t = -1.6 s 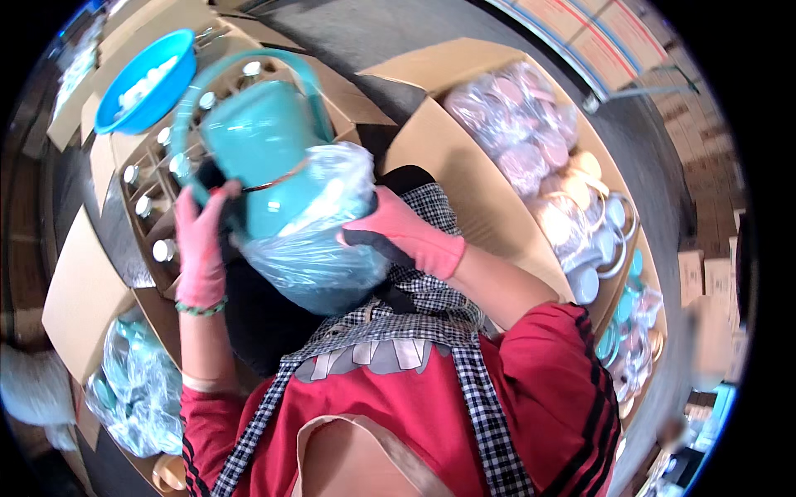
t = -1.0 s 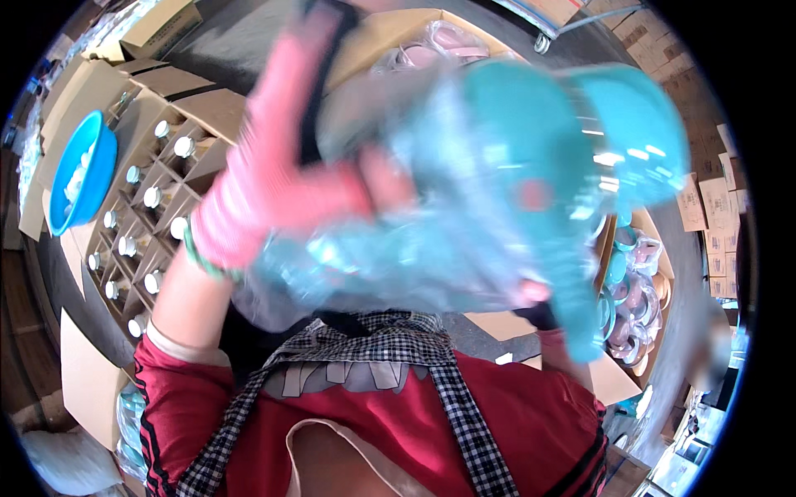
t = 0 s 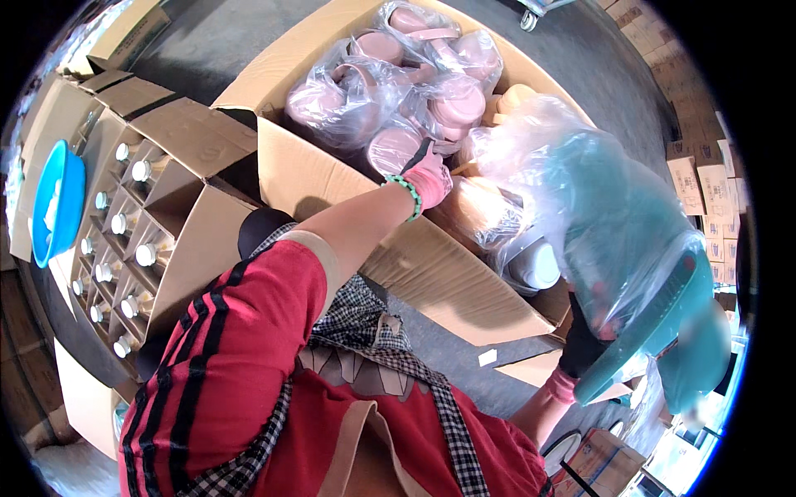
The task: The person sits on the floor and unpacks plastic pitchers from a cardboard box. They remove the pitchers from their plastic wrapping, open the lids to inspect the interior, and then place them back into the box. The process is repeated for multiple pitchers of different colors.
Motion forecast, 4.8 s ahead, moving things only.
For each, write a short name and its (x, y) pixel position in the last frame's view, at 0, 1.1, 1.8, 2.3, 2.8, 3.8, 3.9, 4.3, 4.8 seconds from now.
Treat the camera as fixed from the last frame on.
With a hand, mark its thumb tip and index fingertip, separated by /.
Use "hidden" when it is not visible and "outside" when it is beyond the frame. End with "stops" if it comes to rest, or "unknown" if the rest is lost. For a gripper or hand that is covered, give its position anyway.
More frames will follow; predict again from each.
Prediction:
teal pitcher in plastic wrap: (622, 248) (602, 225) (589, 244) (586, 234) (593, 248) (405, 119) (417, 121) (419, 140) (427, 135)
pink pitcher: (398, 152) (421, 160) (413, 161) (406, 152) (373, 103) (191, 74) (178, 74) (97, 204) (89, 279)
clear plastic bag: (398, 152) (425, 152) (415, 143) (404, 130) (383, 73) (176, 75) (163, 74) (85, 207) (85, 288)
left hand: (433, 184)/(433, 179) (428, 113)/(430, 112) (371, 137)/(390, 103) (393, 122)/(382, 100) outside (47, 93)/(57, 76) (34, 121)/(37, 103) (19, 292)/(19, 268) (32, 401)/(20, 384)
right hand: (625, 323)/(626, 295) (589, 300)/(602, 287) (579, 326)/(588, 312) (573, 325)/(579, 310) (578, 341)/(581, 324) (456, 130)/(450, 128) (457, 126)/(455, 124) (455, 159)/(460, 148) (387, 145)/(412, 128)

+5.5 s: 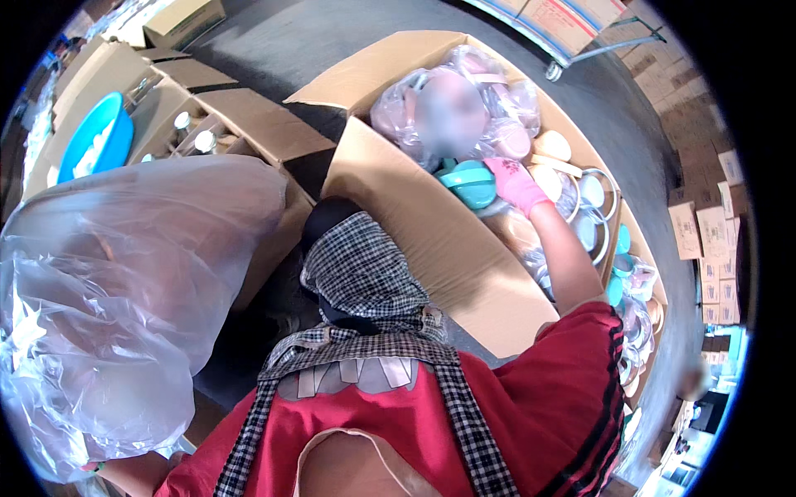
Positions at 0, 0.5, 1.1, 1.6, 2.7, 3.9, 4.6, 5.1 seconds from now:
pink pitcher: (122, 318) (135, 400) (175, 324) (193, 341) (197, 340) (218, 313) (163, 336) (128, 294)
clear plastic bag: (111, 329) (122, 416) (167, 327) (287, 372) (260, 373) (251, 357) (247, 388) (289, 359)
pink round screw-on base cap: hidden hidden hidden hidden hidden hidden (151, 399) (34, 278)
right hand: (494, 176)/(485, 161) (145, 232)/(137, 257) (202, 274)/(193, 275) (302, 295)/(287, 280) (146, 339)/(56, 249) (186, 298)/(153, 290) (122, 297)/(100, 278) (188, 349)/(188, 332)

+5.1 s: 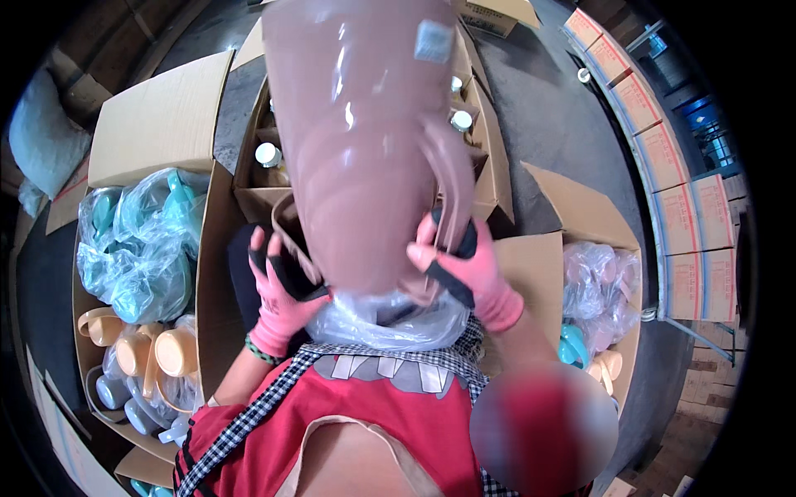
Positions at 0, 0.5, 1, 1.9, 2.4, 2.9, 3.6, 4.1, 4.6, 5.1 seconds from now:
pink pitcher: (367, 143) (349, 222) (378, 237) (371, 226) (360, 231) (380, 227) (362, 225) stops
pink round screw-on base cap: (358, 19) (358, 155) (399, 167) (376, 169) (361, 165) (375, 162) (331, 75) (276, 128) (274, 131) (220, 174)
silver glass vacuum liner: (411, 173) (411, 173) hidden hidden hidden hidden hidden hidden (413, 155) (454, 55)
left hand: (331, 293)/(294, 235) (330, 305)/(315, 272) (388, 174)/(369, 148) (353, 166)/(333, 140) (317, 153)/(320, 145) (385, 218)/(368, 153) (335, 116)/(299, 99) (245, 155)/(258, 142) (251, 163)/(256, 148) (246, 148)/(275, 128)
right hand: (410, 247)/(421, 238) (351, 310)/(351, 296) (436, 138)/(408, 139) (448, 141)/(421, 138) (424, 160)/(421, 144) (460, 122)/(418, 115) (378, 70)/(350, 103) (400, 167)/(406, 144) (405, 160)/(415, 141) (582, 90)/(573, 96)

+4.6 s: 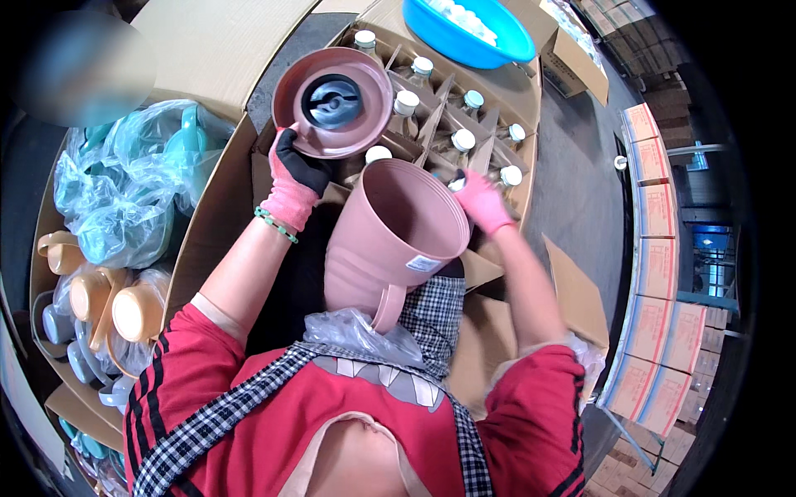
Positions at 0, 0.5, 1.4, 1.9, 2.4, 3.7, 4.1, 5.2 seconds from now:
pink pitcher: (392, 242) (392, 242) (392, 242) (384, 256) (399, 253) (398, 263) (402, 262) (385, 248)
pink round screw-on base cap: (332, 102) (262, 135) (296, 173) (300, 178) (432, 184) (430, 201) (432, 207) (410, 201)
silver glass vacuum liner: (458, 188) (564, 130) (431, 183) (397, 206) hidden hidden hidden hidden
left hand: (292, 126)/(304, 112) (306, 117)/(349, 108) (318, 146)/(351, 128) (361, 165)/(383, 143) (405, 207)/(400, 118) (409, 195)/(395, 160) (418, 227)/(397, 166) (376, 138)/(383, 150)
right hand: (449, 191)/(465, 174) (651, 228)/(640, 227) (451, 207)/(475, 157) (405, 235)/(418, 194) (501, 183)/(473, 159) (511, 177)/(462, 164) (488, 192)/(458, 184) (486, 216)/(459, 202)

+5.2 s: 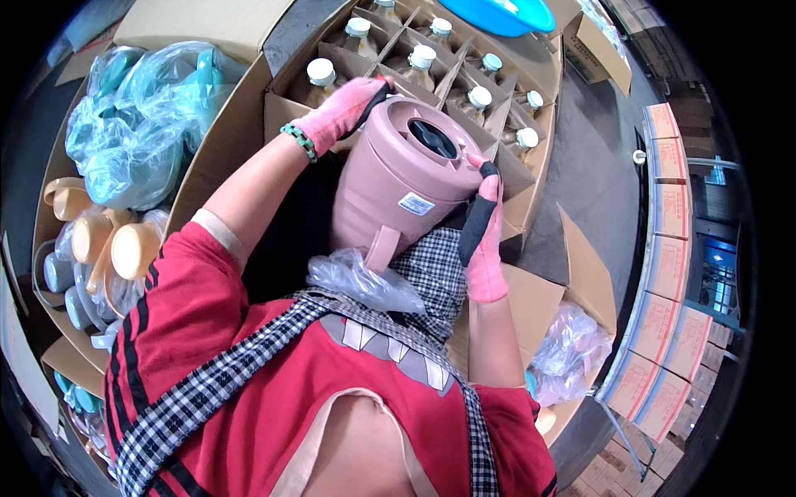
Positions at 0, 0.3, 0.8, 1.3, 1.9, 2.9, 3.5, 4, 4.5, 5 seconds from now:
pink pitcher: (398, 193) (393, 192) (406, 197) (411, 216) (408, 220) (405, 200) (408, 211) (405, 201) (410, 203) (457, 210)
clear plastic bag: (364, 281) (364, 281) (364, 281) (364, 281) (364, 281) (364, 281) (364, 281) (364, 281) (364, 281) (249, 157)
pink round screw-on base cap: (427, 147) (425, 149) (439, 153) (438, 157) (441, 157) (437, 162) (447, 176) (443, 171) (444, 171) (554, 180)
left hand: (396, 82)/(403, 97) (407, 102)/(414, 104) (403, 108)/(409, 98) (439, 168)/(435, 143) (452, 162)/(441, 135) (424, 114)/(423, 117) (422, 113)/(425, 136) (421, 114)/(429, 125) (404, 105)/(415, 118) (148, 128)/(162, 113)
right hand: (504, 167)/(477, 154) (498, 158)/(470, 147) (519, 149)/(480, 137) (497, 121)/(460, 116) (508, 135)/(469, 128) (483, 162)/(481, 150) (467, 179)/(469, 175) (421, 155)/(433, 170) (373, 276)/(367, 266) (446, 261)/(433, 247)

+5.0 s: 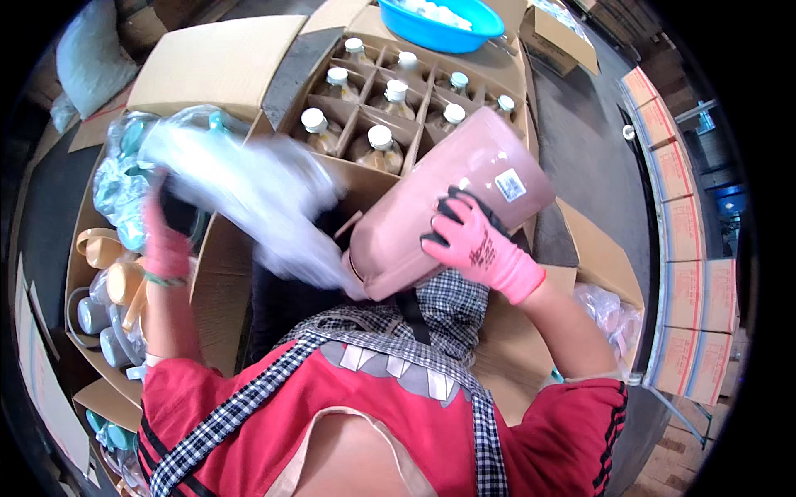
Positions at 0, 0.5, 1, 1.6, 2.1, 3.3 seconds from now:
pink pitcher: (442, 211) (390, 221) (402, 212) (402, 212) (388, 209) (387, 155)
clear plastic bag: (255, 199) (246, 10) (400, 65) (392, 169) (393, 165) (364, 130)
pink round screw-on base cap: (512, 155) (406, 171) (425, 151) (425, 151) (394, 164) (292, 84)
left hand: (168, 181)/(178, 169) (223, 101)/(192, 83) (387, 78)/(386, 60) (312, 194)/(333, 181) (330, 262)/(339, 248) (213, 230)/(212, 220)
right hand: (439, 255)/(424, 244) (384, 304)/(377, 265) (453, 165)/(438, 138) (446, 302)/(443, 280) (395, 261)/(406, 244) (493, 162)/(494, 132)

